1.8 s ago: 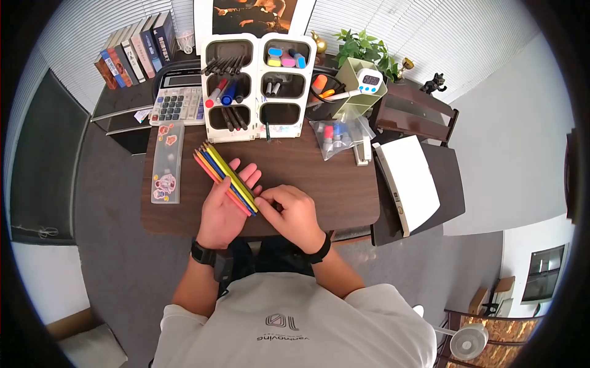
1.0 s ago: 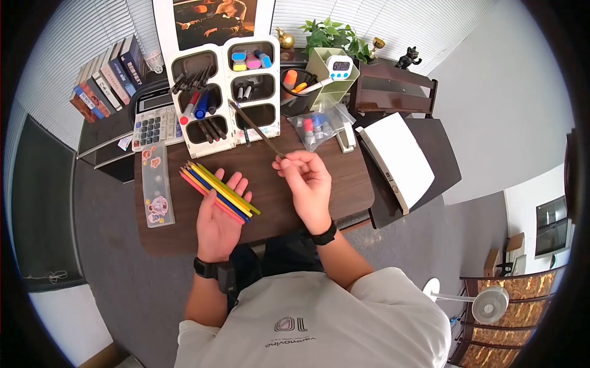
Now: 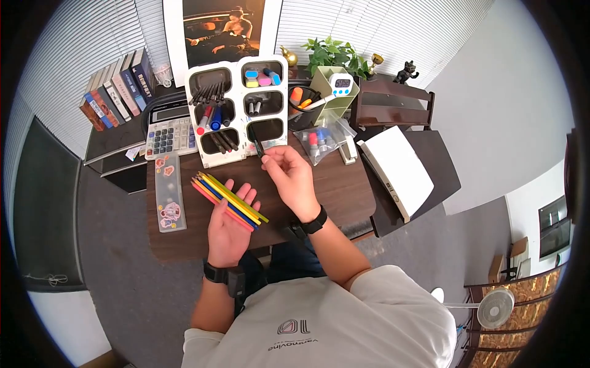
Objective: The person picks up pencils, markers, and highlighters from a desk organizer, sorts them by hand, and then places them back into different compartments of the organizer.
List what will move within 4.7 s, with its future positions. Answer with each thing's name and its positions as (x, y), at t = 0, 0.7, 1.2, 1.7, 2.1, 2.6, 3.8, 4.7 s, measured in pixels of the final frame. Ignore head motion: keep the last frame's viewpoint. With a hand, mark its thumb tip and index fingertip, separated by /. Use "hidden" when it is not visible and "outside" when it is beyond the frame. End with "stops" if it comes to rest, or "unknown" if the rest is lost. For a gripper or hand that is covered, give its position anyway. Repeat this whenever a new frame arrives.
olive green pencil: (237, 198) (228, 197) (298, 151) (261, 142) stops
light yellow pencil: (230, 198) (229, 196) (234, 194) (232, 197) (232, 196) (233, 195) (265, 139) (266, 140)
golden yellow pencil: hidden hidden hidden hidden hidden (231, 194) (230, 193) (259, 187)
right hand: (266, 160)/(267, 153) (260, 211)/(263, 207) (314, 174)/(314, 160) (266, 172)/(265, 149) (270, 176)/(268, 155) (266, 209)/(269, 206) (267, 170)/(270, 148) (291, 191)/(293, 184)

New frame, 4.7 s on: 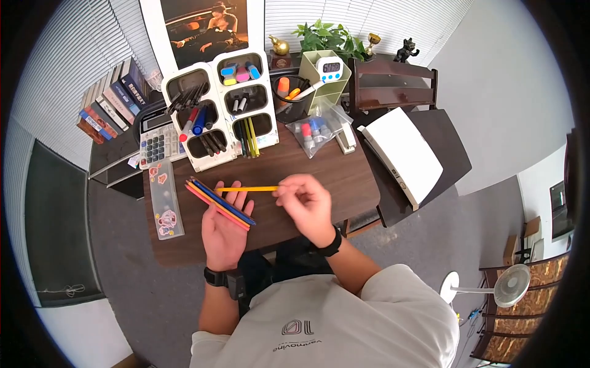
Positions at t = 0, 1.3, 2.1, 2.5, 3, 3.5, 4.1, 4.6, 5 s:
golden yellow pencil: (248, 189) (256, 136) stops
blue pencil: (224, 201) (219, 199) (262, 173) (272, 143) (260, 137) stops
reddish brown pencil: hidden hidden (223, 197) (224, 196) (224, 196) (222, 194) (293, 153) (264, 136) (264, 135)
right hand: (281, 191)/(282, 183) (250, 223)/(254, 216) (300, 180)/(302, 171) (283, 163)/(286, 150) (269, 163)/(270, 146) (252, 221)/(256, 215) (321, 170)/(322, 158) (266, 168)/(271, 147) (273, 169)/(279, 148)

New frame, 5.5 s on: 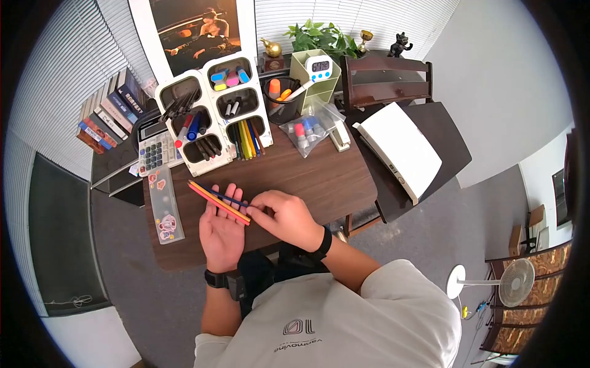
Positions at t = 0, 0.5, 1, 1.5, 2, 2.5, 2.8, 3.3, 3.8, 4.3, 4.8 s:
navy pencil: (224, 197) (282, 144) (260, 138) stops
orange pencil: (219, 201) (222, 199) (223, 197) (224, 198) (261, 159) (266, 140) (262, 135) stops
pink pencil: (218, 204) (221, 201) (222, 201) (219, 199) (222, 199) (223, 200) (223, 201) (234, 184) (230, 185) (273, 172) (238, 139)
left hand: (206, 207)/(219, 186) (206, 207)/(220, 186) (205, 208)/(219, 187) (206, 208)/(220, 187) (205, 208)/(219, 186) (205, 209)/(218, 187) (205, 209)/(219, 187) (209, 206)/(225, 185) (212, 207)/(231, 185) stops
right hand: (251, 212)/(255, 208) (302, 166)/(304, 154) (265, 171)/(267, 148) (245, 221)/(245, 208) (299, 176)/(298, 166) (274, 168)/(277, 148) (272, 174)/(277, 152) (249, 229)/(241, 217) (260, 224)/(253, 217) (315, 168)/(316, 159) (250, 158)/(249, 146)

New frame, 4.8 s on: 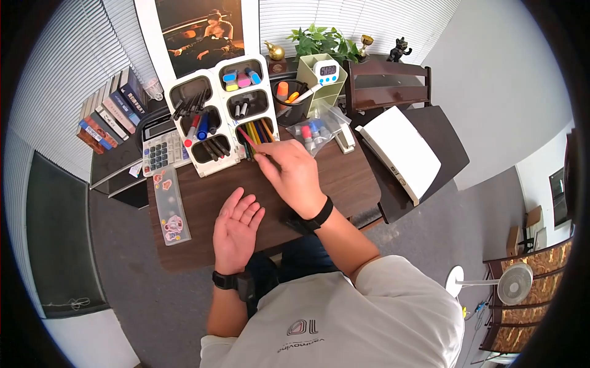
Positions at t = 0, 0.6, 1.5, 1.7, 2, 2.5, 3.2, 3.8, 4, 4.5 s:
dark green pencil: hidden hidden hidden hidden hidden hidden (239, 167) (269, 162) (272, 163) (279, 166)
golden yellow pencil: (259, 140) (259, 140) hidden hidden hidden hidden (236, 190) hidden hidden hidden
blue pencil: (263, 140) (263, 140) hidden hidden hidden hidden hidden hidden (245, 184) (267, 176)
pink pencil: (249, 140) (244, 143) hidden hidden hidden hidden hidden hidden hidden (268, 170)
left hand: (223, 209)/(240, 189) (234, 194)/(237, 174) (248, 158)/(250, 145) (243, 157)/(248, 145) (244, 156)/(250, 144) (241, 164)/(251, 154) (229, 165)/(237, 166) (269, 185)/(263, 179) (266, 186)/(256, 171) (277, 188)/(262, 169)
right hand: (263, 158)/(262, 146) (288, 169)/(290, 142) (281, 156)/(271, 136) (280, 156)/(273, 131) (275, 155)/(265, 127) (274, 163)/(264, 147) (271, 159)/(258, 163) (264, 198)/(257, 170) (264, 197)/(260, 174) (266, 180)/(268, 179)

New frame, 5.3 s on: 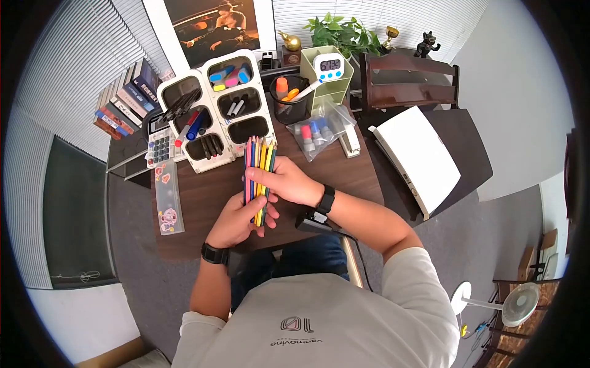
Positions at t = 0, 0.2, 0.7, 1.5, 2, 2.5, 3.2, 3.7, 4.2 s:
dark green pencil: (270, 179) (261, 179) (264, 163) (240, 153) stops
light yellow pencil: (264, 184) (257, 179) (245, 182) (215, 193) (216, 193) (165, 192) (152, 203) (211, 194) (200, 189)
golden yellow pencil: (261, 175) (247, 170) (235, 180) (209, 195) (210, 195) (161, 200) (149, 209) (204, 199) (197, 192)
blue pencil: (244, 173) (240, 172) (229, 180) (203, 200) (205, 200) (159, 215) (156, 220) (200, 206) (195, 206)
pink pencil: (250, 173) (235, 175) (223, 180) (199, 201) (222, 225) (210, 223) (254, 125) (270, 132) (245, 139)
left hand: (263, 197)/(271, 199) (256, 194)/(265, 196) (248, 194)/(256, 194) (223, 205)/(231, 204) (224, 206)/(233, 204) (188, 197)/(195, 196) (160, 209)/(169, 205) (215, 204)/(215, 194) (215, 204)/(216, 196)
right hand: (249, 173)/(251, 184) (246, 181)/(244, 184) (259, 152)/(259, 168) (240, 160)/(228, 169) (240, 179)/(236, 181) (242, 229)/(244, 217) (276, 131)/(271, 126) (286, 135)/(284, 131) (253, 163)/(248, 148)

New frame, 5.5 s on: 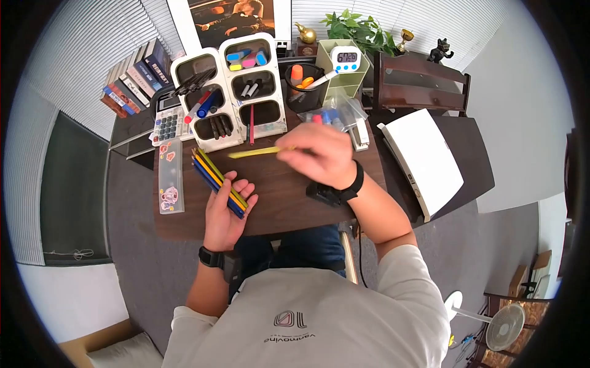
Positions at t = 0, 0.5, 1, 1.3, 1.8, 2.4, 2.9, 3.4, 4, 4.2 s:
olive green pencil: (224, 178) (227, 176) (228, 175) (228, 175) (231, 176) (224, 176) (229, 172) (266, 124) (259, 123) (259, 123)
light yellow pencil: (261, 151) (271, 116) (259, 121) (263, 121) (259, 111) (258, 123) stops
right hand: (280, 157)/(282, 144) (281, 130)/(285, 122) (279, 138)/(260, 124) (270, 142)/(258, 129) (257, 145)/(250, 135) (257, 181)/(248, 162) (258, 196)/(240, 195) (274, 137)/(267, 126) (261, 179)/(248, 175) (259, 198)/(238, 192)

